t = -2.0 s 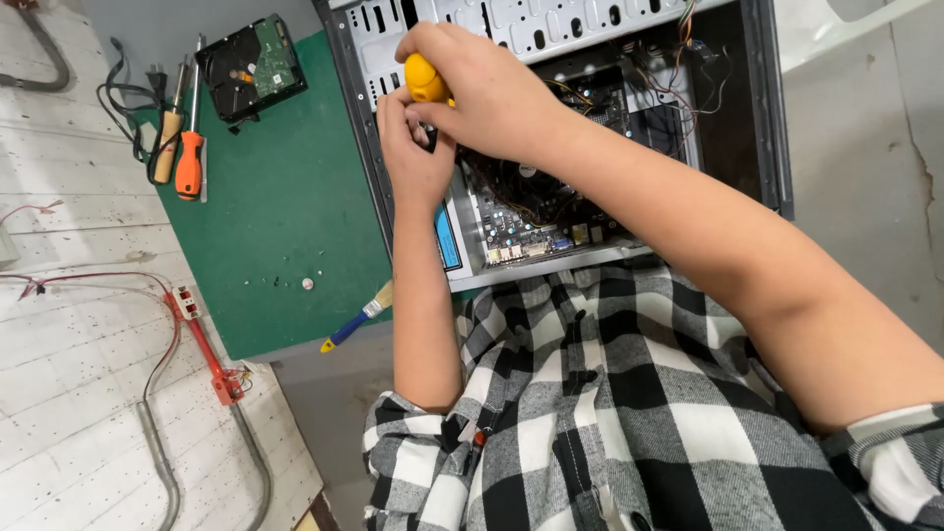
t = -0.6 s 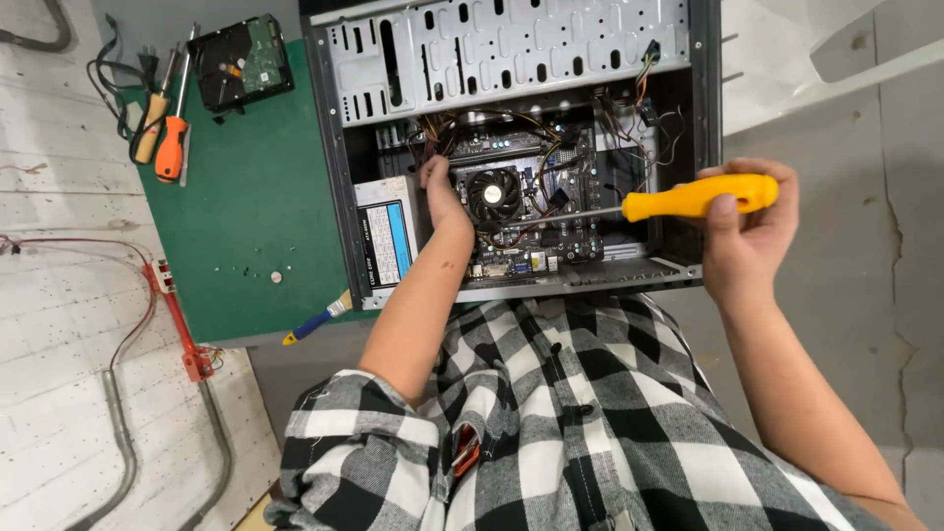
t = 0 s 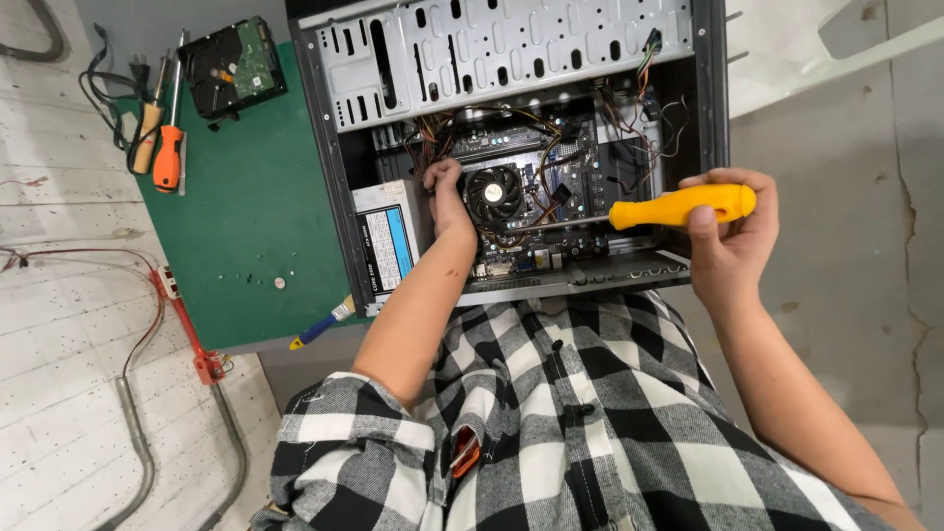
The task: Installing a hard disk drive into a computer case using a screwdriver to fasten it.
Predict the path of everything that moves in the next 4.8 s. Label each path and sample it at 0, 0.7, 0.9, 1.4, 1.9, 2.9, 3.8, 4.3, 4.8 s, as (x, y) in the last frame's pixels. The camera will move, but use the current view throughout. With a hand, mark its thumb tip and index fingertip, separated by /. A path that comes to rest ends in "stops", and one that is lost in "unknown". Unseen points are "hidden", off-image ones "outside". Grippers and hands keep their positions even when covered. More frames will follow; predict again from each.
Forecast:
yellow-handled screwdriver: (634, 214) (501, 158) (417, 162) (395, 157) (396, 159) (373, 155) (388, 157) (382, 143) (382, 142)
left hand: (439, 195)/(434, 196) (487, 260)/(479, 260) (469, 269)/(467, 290) (466, 275)/(461, 286) (470, 275)/(463, 280) (464, 271)/(468, 269) (419, 164)/(398, 124) (395, 159)/(390, 138) (403, 152)/(380, 159)
right hand: (703, 208)/(715, 180) (517, 160)/(538, 108) (413, 180)/(414, 126) (390, 179)/(382, 127) (392, 181)/(385, 130) (392, 161)/(348, 113) (407, 165)/(354, 165) (394, 163)/(324, 122) (369, 184)/(335, 93)

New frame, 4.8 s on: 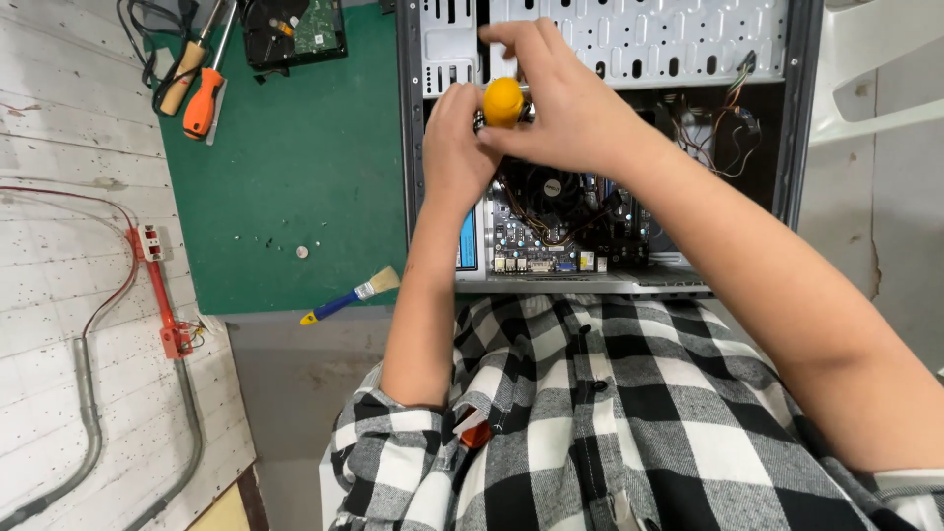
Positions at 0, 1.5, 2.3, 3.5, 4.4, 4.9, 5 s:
yellow-handled screwdriver: (501, 103) (493, 98) (800, 67) (883, 204) (864, 199) (795, 213) (781, 216)
left hand: (505, 121)/(483, 123) (496, 117)/(472, 115) (523, 179)/(521, 142) (506, 176)/(511, 173) (499, 182)/(512, 196) (312, 242)/(305, 241) (313, 235)/(307, 232)
right hand: (490, 140)/(486, 38) (487, 130)/(504, 86) (934, 51)/(918, 19) outside outside unknown

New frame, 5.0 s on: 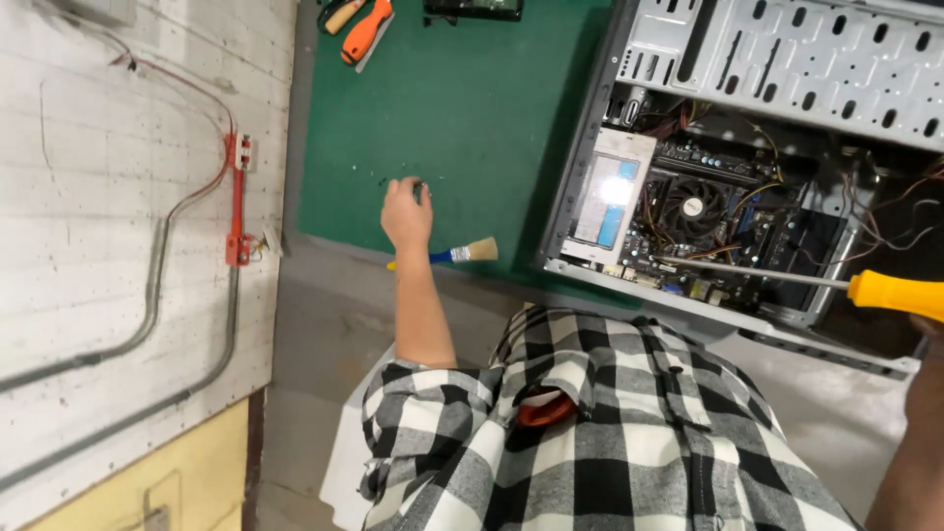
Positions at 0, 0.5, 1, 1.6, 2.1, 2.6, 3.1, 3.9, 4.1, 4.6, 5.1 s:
yellow-handled screwdriver: (933, 305) (855, 298) (890, 305) (914, 318) (910, 323) (940, 327) outside outside outside (766, 130) (728, 120)
small silver screw: hidden hidden (586, 219) (627, 229) (650, 223) (658, 236) (663, 246) (660, 225) (714, 174) hidden hidden
left hand: (422, 190)/(417, 185) (442, 203)/(443, 193) (579, 226)/(582, 216) (626, 233)/(626, 227) (647, 230)/(643, 226) (649, 240)/(650, 235) (654, 247)/(651, 248) (684, 223)/(667, 165) (661, 187)/(651, 153) (635, 193)/(635, 168) (632, 194)/(636, 173)

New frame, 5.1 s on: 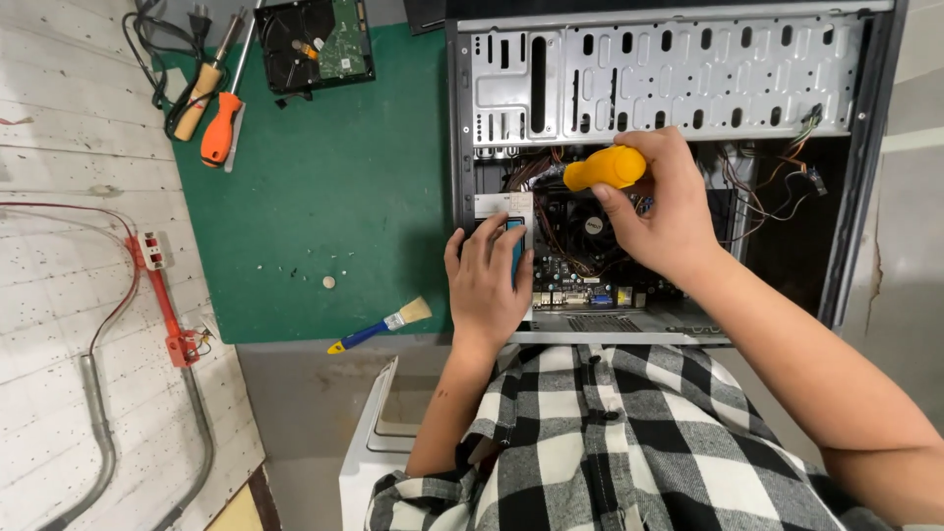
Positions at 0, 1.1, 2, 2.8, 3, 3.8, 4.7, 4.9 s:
yellow-handled screwdriver: (588, 173) (693, 199) (825, 248) (820, 264) (822, 265) (823, 210) (837, 191) (770, 186)
small silver screw: hidden hidden (571, 233) hidden hidden (577, 235) (590, 217) hidden
left hand: (527, 250)/(524, 230) (521, 238)/(529, 211) (576, 252)/(569, 219) (577, 252)/(581, 247) (576, 252)/(581, 246) (556, 241)/(570, 217) (581, 254)/(559, 188) (532, 223)/(503, 176)
right hand: (602, 182)/(624, 139) (774, 214)/(832, 152) outside outside outside outside outside (924, 205)/outside

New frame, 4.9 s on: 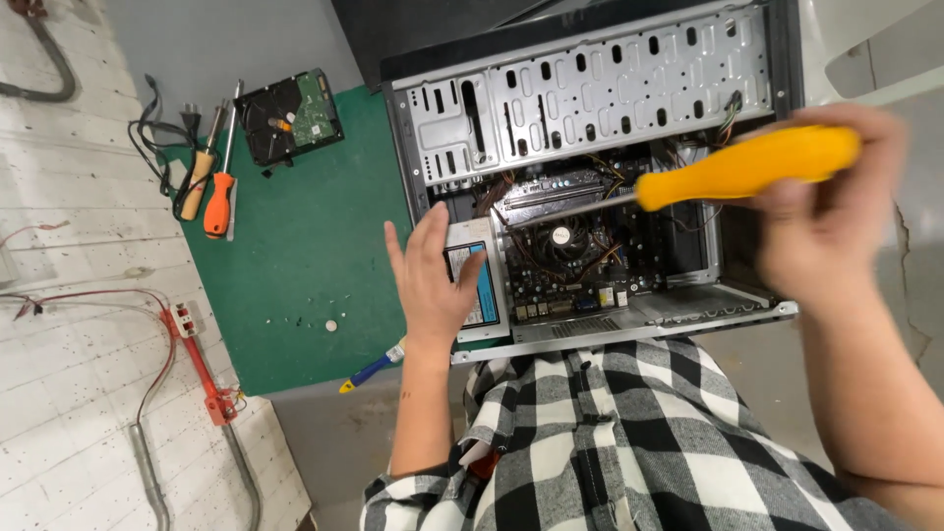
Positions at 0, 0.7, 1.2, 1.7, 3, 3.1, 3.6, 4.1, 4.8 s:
yellow-handled screwdriver: (664, 187) (529, 200) (516, 207) (508, 204) hidden hidden hidden hidden hidden
left hand: (482, 249)/(443, 213) (477, 244)/(447, 211) (476, 243)/(460, 210) (528, 218)/(508, 186) (526, 215)/(508, 191) (507, 208)/(499, 191) (520, 228)/(510, 196) (511, 205)/(507, 207) (506, 205)/(516, 202)
right hand: (785, 186)/(813, 118) (541, 211)/(546, 170) (522, 225)/(527, 183) (525, 241)/(515, 216) (495, 236)/(506, 208) (501, 202)/(513, 195) (521, 197)/(517, 200) (513, 209)/(497, 211) (537, 223)/(496, 197)

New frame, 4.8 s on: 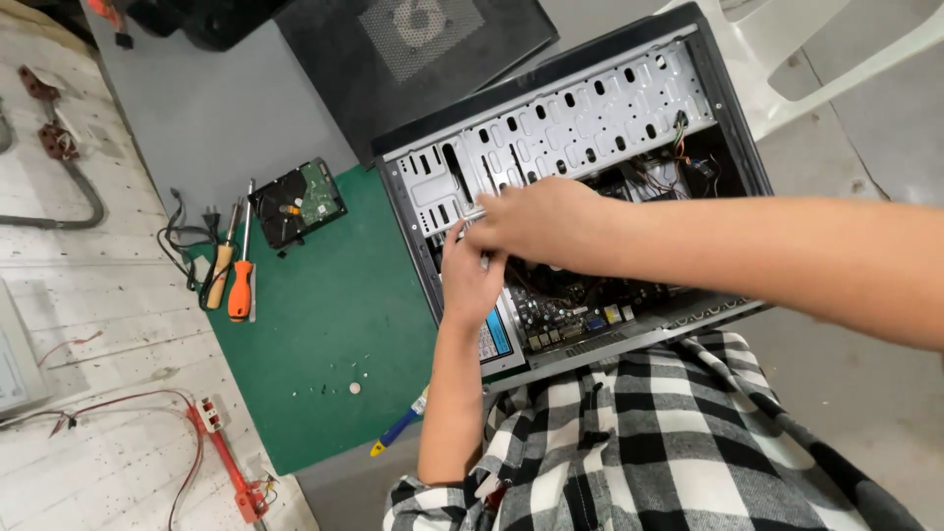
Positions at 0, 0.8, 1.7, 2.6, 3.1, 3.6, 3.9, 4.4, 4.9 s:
yellow-handled screwdriver: hidden hidden hidden (500, 238) (638, 218) (763, 199) (711, 276) (720, 270) (703, 308)
small silver screw: hidden hidden hidden hidden hidden hidden hidden (515, 376) (505, 394)
left hand: (500, 238)/(509, 233) (505, 243)/(505, 242) (507, 245)/(505, 250) (501, 245)/(504, 227) (366, 399)/(357, 393) (364, 371)/(360, 373) (469, 385)/(481, 381) (513, 384)/(513, 380) (501, 405)/(501, 394)
right hand: (531, 249)/(490, 231) (525, 249)/(499, 241) (518, 222)/(520, 230) (486, 222)/(509, 203) unknown

